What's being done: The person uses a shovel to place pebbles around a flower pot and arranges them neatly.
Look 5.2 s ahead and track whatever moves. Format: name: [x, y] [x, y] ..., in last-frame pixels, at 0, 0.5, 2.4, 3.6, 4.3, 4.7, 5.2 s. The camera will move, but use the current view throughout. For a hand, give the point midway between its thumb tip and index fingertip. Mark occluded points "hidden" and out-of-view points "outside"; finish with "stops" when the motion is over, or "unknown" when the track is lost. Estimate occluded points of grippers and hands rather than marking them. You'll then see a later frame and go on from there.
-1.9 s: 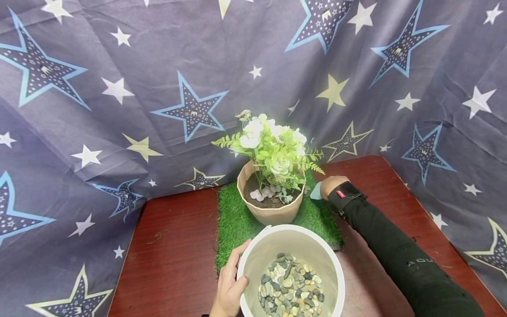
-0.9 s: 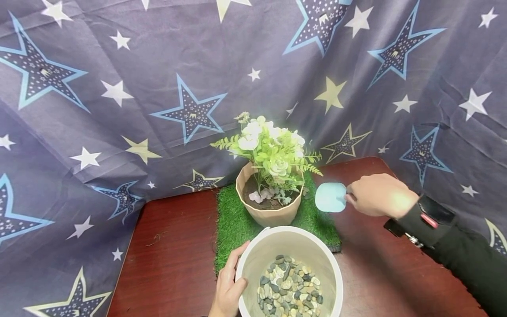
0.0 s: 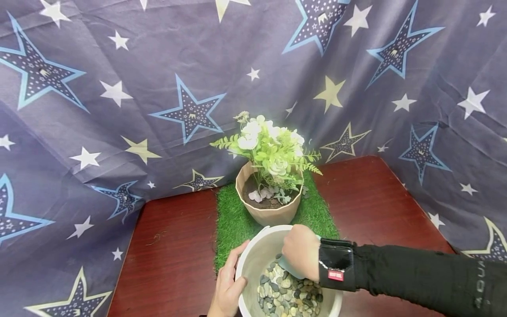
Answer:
light blue small shovel: [288, 267] hidden [280, 277] [271, 290] [271, 292] [276, 295] [282, 296]
right hand: [288, 250] [280, 252] [285, 268] [276, 281] [277, 281] [285, 285] [294, 284]

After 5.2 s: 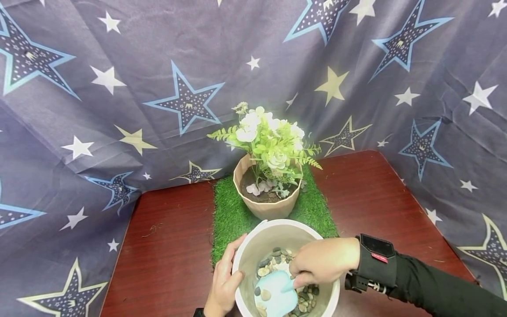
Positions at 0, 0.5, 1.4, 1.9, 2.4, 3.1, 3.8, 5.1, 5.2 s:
light blue small shovel: [279, 291] [289, 275] [331, 211] [332, 202] [323, 199] [321, 197] [321, 194] [324, 206] [324, 206]
scoop of pebbles: [262, 297] [271, 279] [313, 212] [319, 201] [311, 200] [311, 198] [310, 198] [308, 202] [308, 202]
right hand: [292, 280] [306, 265] [343, 215] [341, 206] [329, 203] [324, 199] [324, 196] [328, 210] [327, 210]

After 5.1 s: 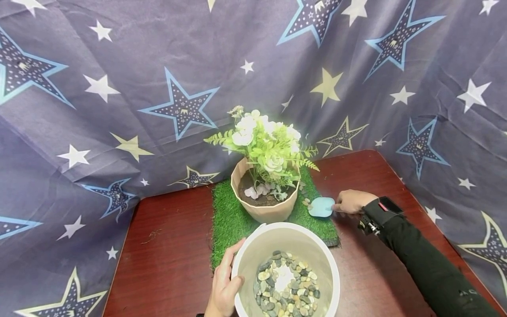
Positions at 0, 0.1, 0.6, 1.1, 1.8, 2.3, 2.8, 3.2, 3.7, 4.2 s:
light blue small shovel: [323, 207] [323, 207] [319, 209] [316, 211] [315, 213] [318, 214] [316, 212] [319, 210] [313, 214] [272, 258]
right hand: [327, 211] [326, 212] [321, 211] [319, 213] [319, 216] [321, 215] [320, 215] [323, 212] [324, 220] [280, 249]

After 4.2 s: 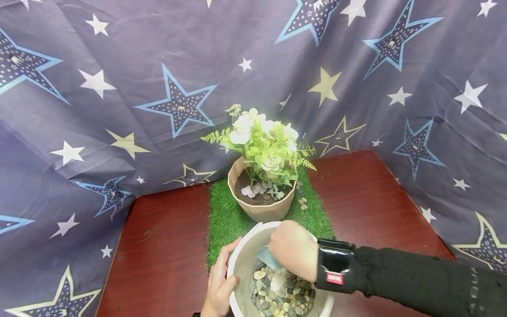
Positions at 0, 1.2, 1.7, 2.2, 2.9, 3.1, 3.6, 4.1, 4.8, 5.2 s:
light blue small shovel: [269, 257] hidden [277, 276] [276, 277] [274, 286] [271, 285] [267, 282] [265, 283] [263, 287] [275, 281]
right hand: [276, 248] [267, 247] [275, 259] [277, 265] [276, 277] [275, 276] [274, 273] [277, 271] [278, 276] [292, 272]

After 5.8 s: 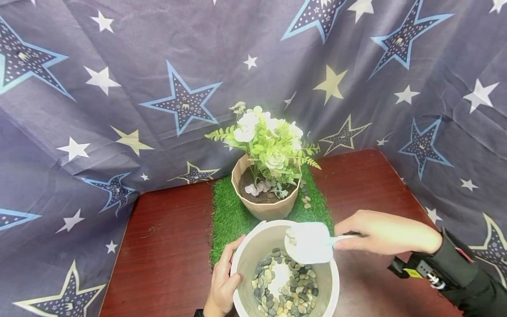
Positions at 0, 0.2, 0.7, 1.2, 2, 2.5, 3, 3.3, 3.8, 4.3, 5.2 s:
light blue small shovel: [312, 242] [323, 228] [335, 213] [322, 223] [320, 217] [318, 216] [321, 218] [322, 218] [333, 207] [330, 205] [249, 285]
white bucket of pebbles: [285, 274] [285, 274] [285, 273] [285, 273] [285, 273] [285, 272] [286, 272] [286, 273] [286, 273] [278, 275] [246, 283]
scoop of pebbles: [291, 238] [303, 222] [319, 207] [310, 218] stops
left hand: [233, 256] [233, 256] [233, 256] [233, 255] [233, 256] [233, 256] [233, 256] [233, 256] [234, 256] [227, 260] [197, 275]
right hand: [329, 248] [340, 237] [345, 225] [328, 232] [322, 222] [320, 218] [323, 219] [325, 221] [337, 213] [340, 214] [262, 275]

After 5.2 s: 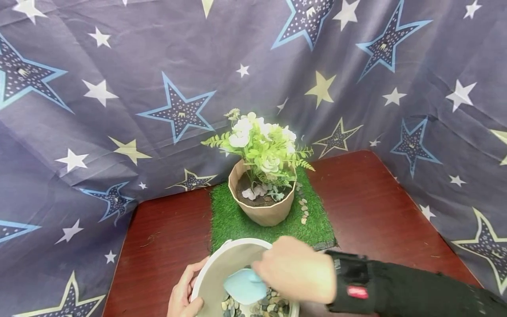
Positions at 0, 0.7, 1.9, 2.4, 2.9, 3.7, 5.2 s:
light blue small shovel: [247, 285] [236, 253] hidden [245, 306] [239, 306] [239, 298] [319, 224]
white bucket of pebbles: [246, 285] [246, 284] [247, 284] [245, 285] [245, 285] [246, 286] [232, 288]
scoop of pebbles: hidden hidden hidden hidden hidden [224, 310] [302, 223]
left hand: [196, 279] [195, 280] [196, 279] [196, 279] [195, 280] [196, 280] [182, 286]
right hand: [259, 275] [215, 277] unknown

